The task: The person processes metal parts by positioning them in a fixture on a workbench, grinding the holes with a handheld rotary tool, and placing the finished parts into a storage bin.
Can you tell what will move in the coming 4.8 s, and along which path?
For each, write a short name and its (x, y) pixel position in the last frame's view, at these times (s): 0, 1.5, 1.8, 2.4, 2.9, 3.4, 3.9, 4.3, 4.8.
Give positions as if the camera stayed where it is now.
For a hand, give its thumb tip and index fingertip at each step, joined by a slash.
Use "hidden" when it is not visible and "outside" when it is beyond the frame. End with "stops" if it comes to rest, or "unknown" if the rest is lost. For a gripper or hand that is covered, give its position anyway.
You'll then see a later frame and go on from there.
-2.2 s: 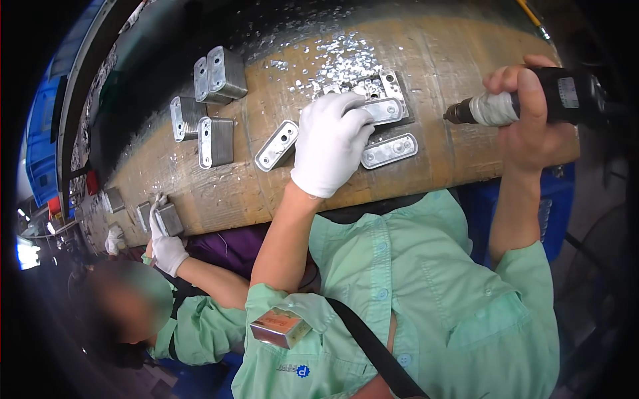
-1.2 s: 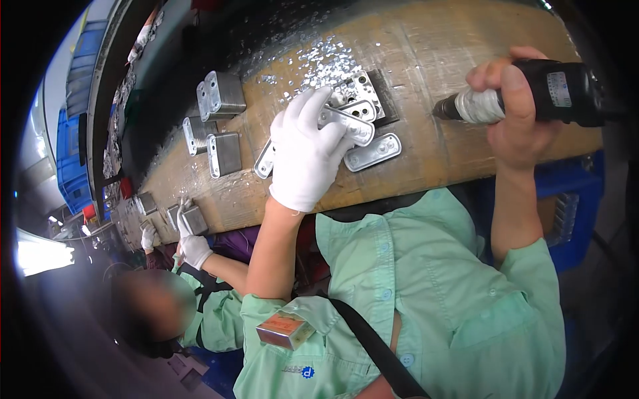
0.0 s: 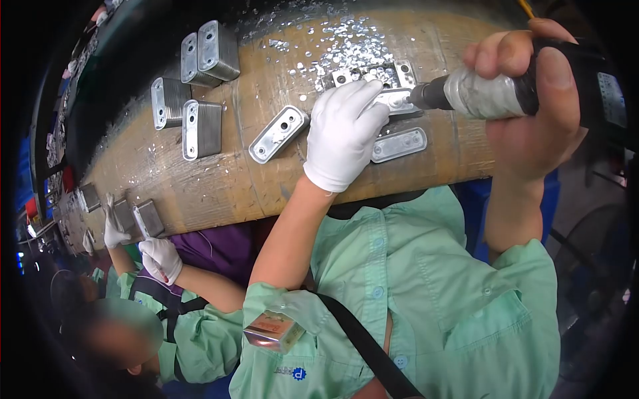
black rotary tool with white tape: (519, 92) (496, 70) (482, 75) (463, 62) (441, 35) (565, 124) (551, 128) (556, 138) (554, 119)
oblong metal plate: (387, 103) (392, 103) (390, 104) (384, 103) (387, 104) (379, 101) (276, 132) stops
oblong metal plate: (398, 144) (398, 144) (398, 144) (398, 144) (398, 144) (398, 144) (398, 144) (404, 142) (383, 102)
left hand: (381, 121)/(385, 109) (379, 119)/(385, 109) (378, 121)/(385, 109) (371, 118)/(350, 62) (370, 120)/(349, 61) (379, 117)/(369, 57) (282, 149)/(243, 116) (395, 160)/(411, 139) (377, 120)/(382, 111)
right hand: (558, 73)/(524, 19) (532, 30)/(498, 2) (512, 31)/(479, 8) (498, 5)/outside (374, 3)/outside (582, 101)/(576, 82) (558, 104)/(559, 90) (561, 115)/(562, 101) (578, 105)/(570, 75)

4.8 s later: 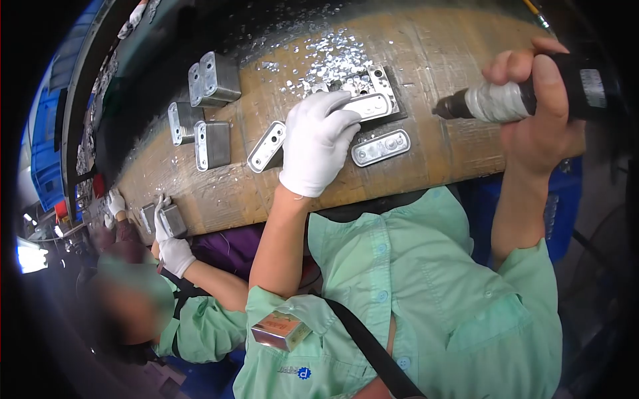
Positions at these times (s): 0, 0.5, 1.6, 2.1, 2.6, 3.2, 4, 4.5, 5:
black rotary tool with white tape: (521, 97) (430, 64) (357, 63) (303, 74) (488, 76) (524, 104) (522, 111) (447, 61) (376, 56)
oblong metal plate: (359, 110) (365, 108) (353, 111) (354, 115) (358, 109) (267, 148) stops
oblong metal plate: (380, 148) (380, 148) (380, 148) (380, 148) (380, 148) (380, 148) (365, 137) (353, 108) (358, 108)
left hand: (353, 128)/(354, 118) (356, 127)/(354, 116) (344, 126)/(332, 85) (342, 127)/(311, 78) (353, 125)/(331, 74) (272, 160)/(233, 133) (357, 153)/(362, 142) (347, 125)/(346, 117) (349, 125)/(347, 117)
right hand: (547, 72)/(532, 38) (415, 11)/outside (308, 12)/outside (252, 61)/(273, 22) (532, 41)/outside (529, 72)/(529, 59) (525, 81)/(526, 67) (465, 2)/outside (350, 3)/outside

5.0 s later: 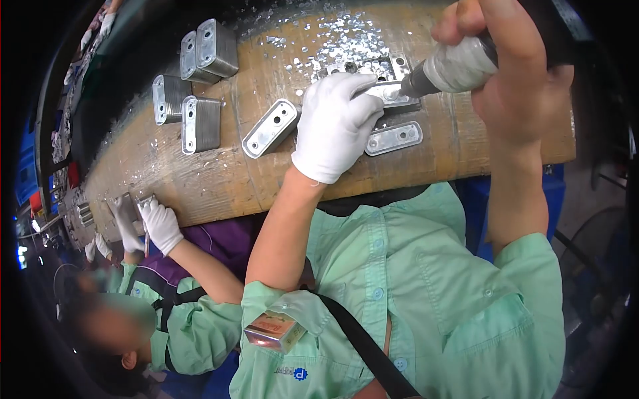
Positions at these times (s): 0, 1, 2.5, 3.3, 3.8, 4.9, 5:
black rotary tool with white tape: (489, 52) (485, 39) (556, 125) (559, 128) (556, 120) (504, 52) (500, 49)
oblong metal plate: (384, 96) (390, 97) (337, 100) (270, 128) stops
oblong metal plate: (393, 138) (393, 138) (393, 138) (401, 137) (383, 97) (391, 96) (391, 95)
left hand: (375, 113)/(377, 104) (380, 115)/(383, 81) (334, 121)/(307, 64) (395, 156)/(409, 138) (376, 116)/(383, 106) stops
right hand: outside outside (568, 98)/(561, 89) (571, 105)/(565, 96) (566, 96)/(562, 88) outside outside

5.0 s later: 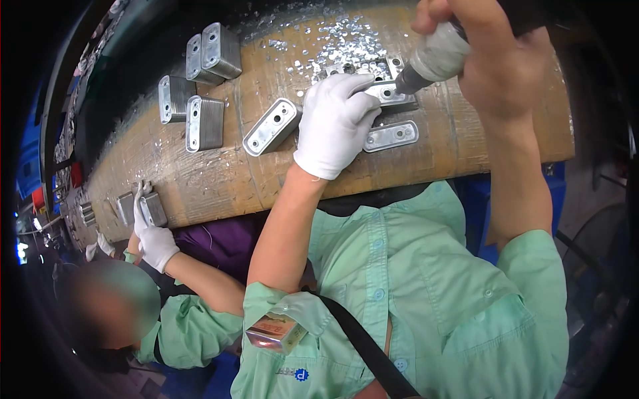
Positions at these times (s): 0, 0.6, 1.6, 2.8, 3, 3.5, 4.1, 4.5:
black rotary tool with white tape: (467, 35) (431, 31) (357, 32) (533, 97) (535, 101) (537, 101) (523, 75) (499, 48)
oblong metal plate: (383, 95) (382, 94) (369, 100) (268, 126) stops
oblong metal plate: (390, 136) (390, 136) (390, 136) (390, 136) (390, 136) (391, 132) (380, 89) (375, 91)
left hand: (373, 111)/(372, 103) (372, 110)/(370, 104) (363, 107)/(345, 64) (270, 140)/(237, 104) (354, 147)/(366, 114) (381, 144)/(386, 140) (367, 106)/(373, 94) (360, 110)/(358, 100)
right hand: outside outside (279, 21)/outside (537, 67)/(535, 58) (538, 74)/(537, 62) (535, 79)/(534, 63) (539, 46)/(522, 23) outside

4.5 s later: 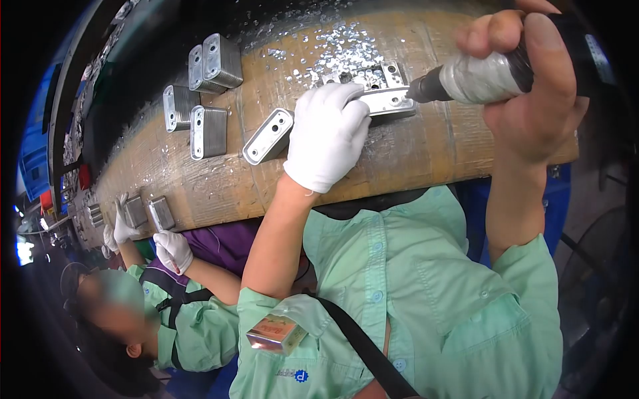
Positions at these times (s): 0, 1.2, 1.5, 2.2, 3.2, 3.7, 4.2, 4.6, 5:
black rotary tool with white tape: (514, 72) (502, 72) (482, 55) (474, 54) (404, 54) (369, 56) (551, 123) (550, 120) (550, 116)
oblong metal plate: (382, 102) (387, 104) (388, 105) (385, 106) (380, 108) (379, 110) (384, 109) (269, 137) (274, 138)
left hand: (366, 121)/(364, 112) (370, 122)/(375, 106) (368, 121)/(377, 105) (369, 121)/(377, 104) (366, 122)/(331, 65) (368, 121)/(335, 64) (379, 119)/(362, 58) (276, 152)/(231, 114) (287, 153)/(242, 119)
right hand: (554, 22)/outside (498, 13)/outside outside outside outside (293, 47)/(324, 11) (568, 101)/(566, 92) (565, 98)/(561, 85) (564, 94)/(560, 81)

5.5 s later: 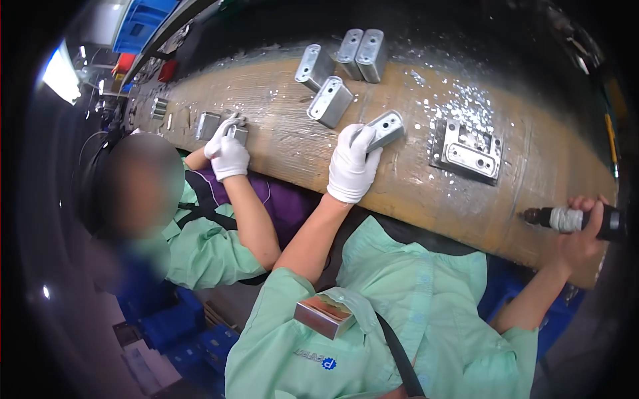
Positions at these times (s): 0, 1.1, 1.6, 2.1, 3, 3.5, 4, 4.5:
black rotary tool with white tape: (579, 220) hidden (578, 204) stops
oblong metal plate: (379, 129) hidden hidden hidden hidden hidden (352, 104) (352, 104)
stack of drilled metal plates: (382, 133) (358, 112) stops
stack of undrilled metal plates: hidden hidden (510, 347) (502, 339) (495, 331) (550, 311) (468, 197) (470, 200)
left hand: (375, 150)/(369, 127) (398, 182)/(389, 156) (440, 214)/(437, 188) (448, 189)/(430, 187) (422, 198)/(415, 180) (428, 216)/(438, 198) (383, 209)/(386, 188) (452, 210)/(462, 175)
right hand: (597, 204)/(597, 193) (584, 198)/(595, 195) (510, 333)/(506, 349) (501, 329)/(499, 345) (495, 324)/(497, 334) (534, 318)/(556, 309) (477, 216)/(465, 190) (485, 218)/(500, 190)

